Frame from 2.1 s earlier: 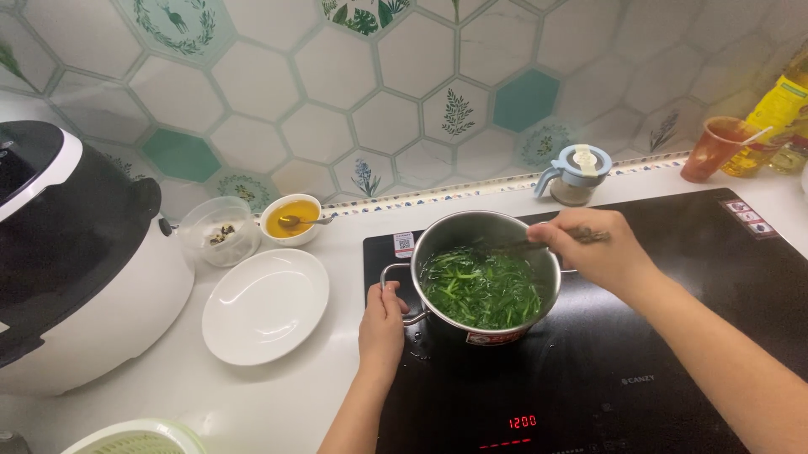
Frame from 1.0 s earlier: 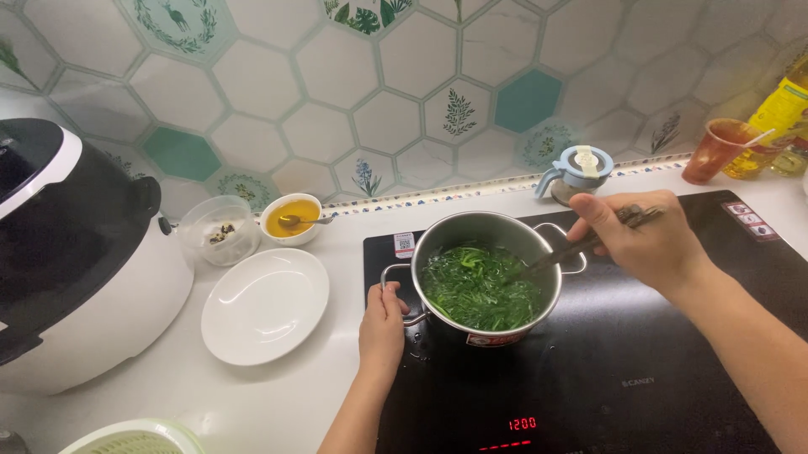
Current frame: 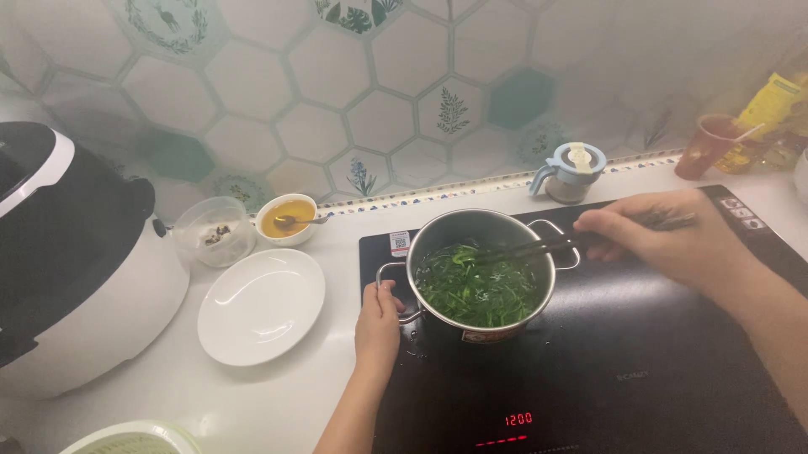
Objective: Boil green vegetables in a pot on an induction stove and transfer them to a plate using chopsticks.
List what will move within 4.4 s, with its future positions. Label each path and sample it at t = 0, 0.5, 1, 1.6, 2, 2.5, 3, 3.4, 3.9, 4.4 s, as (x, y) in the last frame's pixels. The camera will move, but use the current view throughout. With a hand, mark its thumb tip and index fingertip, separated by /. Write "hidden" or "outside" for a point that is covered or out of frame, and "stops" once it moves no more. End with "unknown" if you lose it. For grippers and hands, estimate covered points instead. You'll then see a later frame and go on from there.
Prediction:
pair of dark chopsticks: (581, 238) (567, 240) (571, 237) (511, 277) (564, 249) (598, 232) (611, 210) (591, 233) (580, 245) (567, 258)
boiled leafy green vegetables: (476, 286) (478, 286) (477, 285) (477, 289) (473, 291) (476, 271) (473, 257) (482, 275) (478, 288) (475, 287)
right hand: (587, 222)/(577, 230) (567, 229)/(567, 240) (571, 223)/(563, 225) (494, 267)/(516, 293) (613, 188)/(577, 239) (677, 186)/(632, 223) (699, 168)/(653, 206) (611, 187)/(601, 227) (576, 194)/(566, 231) (555, 205)/(557, 254)

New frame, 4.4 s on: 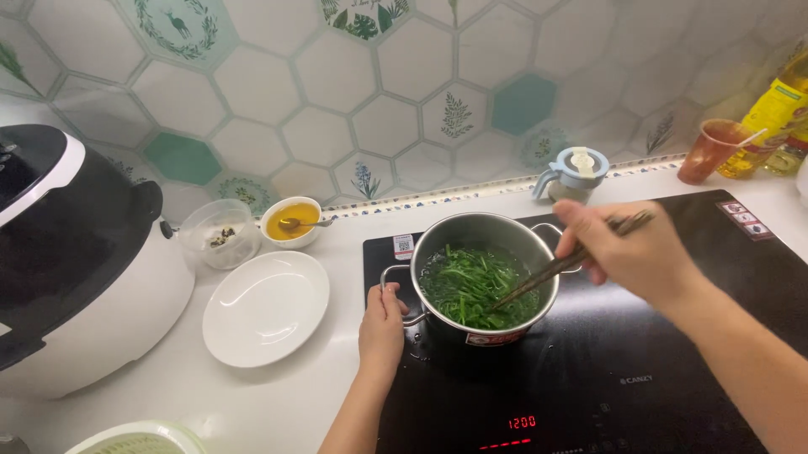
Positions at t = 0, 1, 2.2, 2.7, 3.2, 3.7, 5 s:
pair of dark chopsticks: (571, 261) (566, 259) (543, 275) (543, 288) (544, 289) (529, 272) (559, 258)
left hand: (386, 291)/(397, 291) (386, 292)/(398, 292) (428, 268)/(421, 270) (431, 272)/(425, 271) (432, 272)/(429, 270) (399, 268)/(377, 266) (388, 292)/(391, 294)
right hand: (559, 208)/(561, 257) (564, 208)/(554, 249) (579, 250)/(548, 283) (560, 278)/(541, 304) (556, 280)/(547, 310) (521, 271)/(522, 275) (556, 238)/(551, 247)

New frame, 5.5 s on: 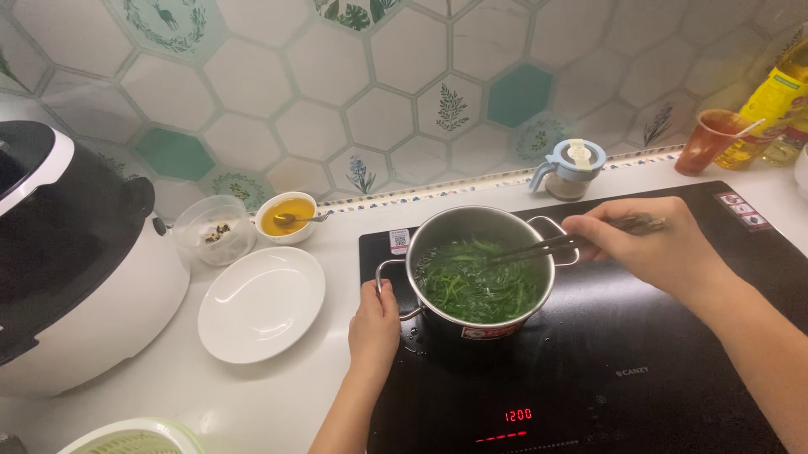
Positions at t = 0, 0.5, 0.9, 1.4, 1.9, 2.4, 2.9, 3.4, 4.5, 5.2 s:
pair of dark chopsticks: (572, 242) (569, 249) (566, 252) (587, 237) (531, 257) (568, 247) (622, 186) (689, 94) (504, 212) (545, 276)
round white plate: (261, 305) (261, 305) (261, 305) (261, 305) (261, 305) (251, 316) (255, 265) (322, 241) (399, 256) (336, 252)
boiled leafy green vegetables: (478, 281) (482, 283) (484, 276) (478, 287) (482, 286) (472, 283) (475, 232) (488, 119) (403, 257) (349, 255)
left hand: (385, 288)/(388, 291) (378, 320)/(389, 335) (569, 419)/(573, 388) (594, 437)/(602, 408) (285, 354)/(291, 353) (263, 363)/(246, 365) (246, 326)/(236, 317) (292, 289)/(285, 276) (365, 300)/(361, 289) (308, 302)/(303, 293)
right hand: (572, 225)/(567, 232) (570, 226)/(564, 233) (563, 228)/(560, 244) (591, 211)/(585, 224) (531, 245)/(529, 250) (631, 206)/(596, 239) (730, 147)/(677, 182) outside/(754, 80) (510, 211)/(500, 202) (534, 269)/(547, 286)

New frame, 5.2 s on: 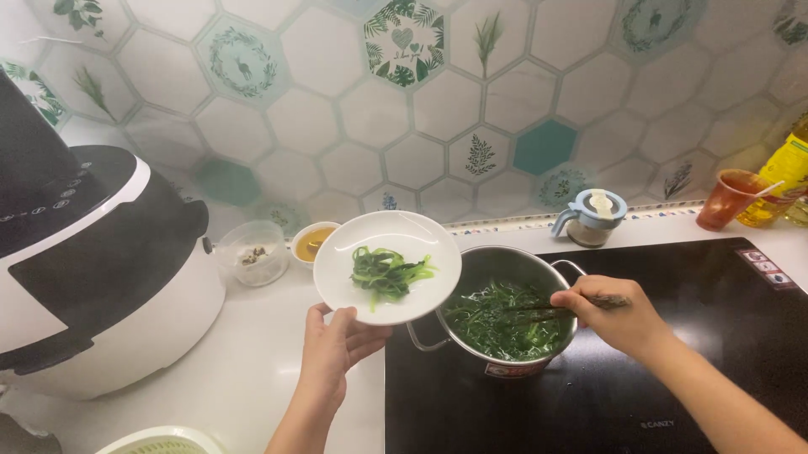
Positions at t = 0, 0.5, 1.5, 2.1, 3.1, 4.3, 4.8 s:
pair of dark chopsticks: (566, 306) (624, 269) (710, 24) (534, 226) (571, 295) (668, 215) (694, 182)
round white plate: (386, 267) (379, 270) (418, 276) (452, 286) (392, 278) (384, 282) (384, 278)
boiled leafy green vegetables: (386, 274) (504, 293) (536, 41) (450, 278) (387, 274) (507, 248) (512, 212)
left hand: (351, 313)/(343, 305) (342, 314)/(336, 310) (378, 315)/(370, 307) (406, 329)/(398, 319) (353, 324)/(344, 316) (346, 326)/(338, 317) (345, 320)/(336, 316)
right hand: (555, 299)/(568, 316) (695, 239)/(649, 265) outside/(805, 23) (550, 197)/(539, 217) (570, 284)/(555, 290) (777, 173)/(709, 200) outside/(736, 175)

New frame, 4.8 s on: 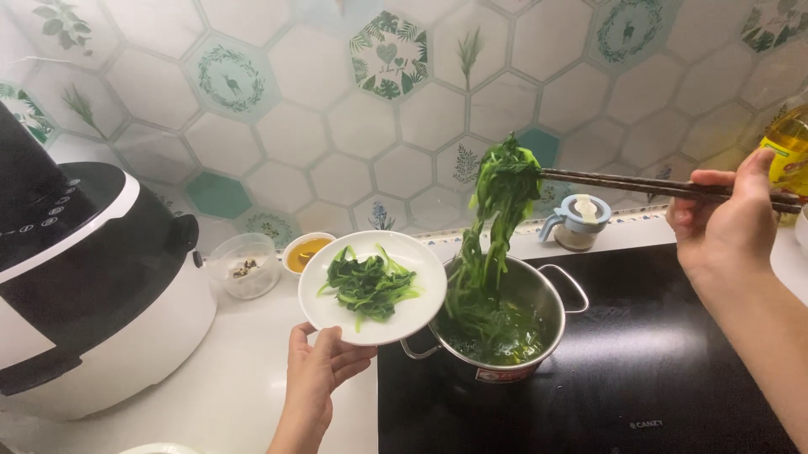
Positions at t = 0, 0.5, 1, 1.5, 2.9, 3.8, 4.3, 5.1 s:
pair of dark chopsticks: (667, 188) (672, 97) (605, 153) (531, 233) (541, 313) (652, 234) (654, 234) (681, 102)
round white plate: (372, 288) (384, 291) (429, 288) (426, 297) (394, 302) (384, 301) (383, 300) (409, 299)
boiled leafy green vegetables: (497, 221) (509, 124) (440, 221) (428, 288) (390, 295) (500, 267) (503, 272) (515, 140)
left hand: (336, 331)/(327, 327) (349, 332)/(340, 326) (389, 327)/(380, 322) (386, 341)/(378, 334) (352, 346)/(346, 339) (344, 345)/(336, 338) (343, 342)/(336, 336) (367, 340)/(360, 332)
right hand: (773, 150)/(704, 181) outside/(745, 88) (700, 91)/(635, 135) (529, 216)/(520, 226) (540, 285)/(529, 300) (745, 183)/(671, 222) (747, 183)/(674, 222) (777, 77)/(769, 76)

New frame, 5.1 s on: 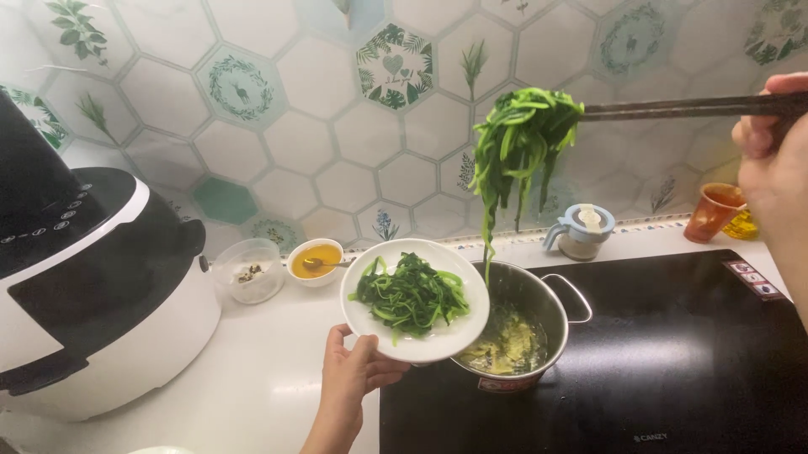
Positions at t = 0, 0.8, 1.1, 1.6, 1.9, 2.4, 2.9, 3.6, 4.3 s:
pair of dark chopsticks: (688, 108) (563, 246) (576, 235) (512, 225) (513, 229) (527, 185) (587, 202) (523, 213) (515, 239)
round white plate: (414, 300) (457, 307) (452, 311) (461, 310) (453, 307) (448, 312) (425, 314) stops
boiled leafy green vegetables: (521, 145) (446, 291) (446, 296) (452, 295) (447, 297) (443, 301) (422, 304) stops
left hand: (372, 340)/(365, 332) (412, 352)/(404, 339) (408, 358)/(398, 347) (416, 356)/(406, 341) (412, 357)/(402, 346) (408, 359)/(399, 348) (381, 357)/(373, 348) stops
right hand: (785, 85)/(776, 84) (609, 191)/(569, 243) (586, 184)/(576, 218) (524, 180)/(512, 211) (517, 172)/(507, 220) (536, 116)/(525, 171) (584, 175)/(581, 182) (531, 163)/(519, 207) (502, 201)/(508, 234)

